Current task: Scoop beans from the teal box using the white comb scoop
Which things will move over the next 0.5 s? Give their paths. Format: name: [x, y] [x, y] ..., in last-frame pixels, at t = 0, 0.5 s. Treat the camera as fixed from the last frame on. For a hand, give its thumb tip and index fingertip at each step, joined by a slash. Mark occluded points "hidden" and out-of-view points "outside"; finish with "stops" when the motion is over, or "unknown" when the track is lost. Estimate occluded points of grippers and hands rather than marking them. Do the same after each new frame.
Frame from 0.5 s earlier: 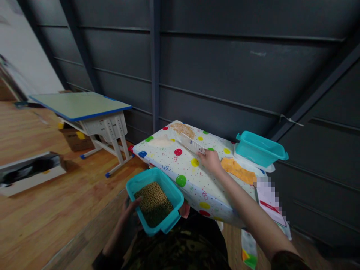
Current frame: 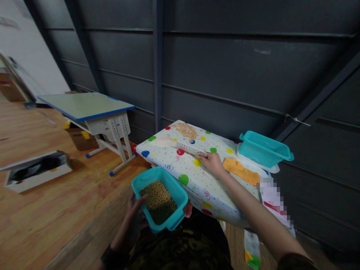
right hand: [199, 156]/[199, 161] [196, 165]/[198, 173]

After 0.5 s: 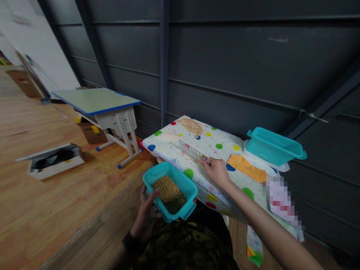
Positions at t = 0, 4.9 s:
white comb scoop: [194, 152] [209, 148]
right hand: [201, 160]/[203, 168] [217, 158]/[216, 163]

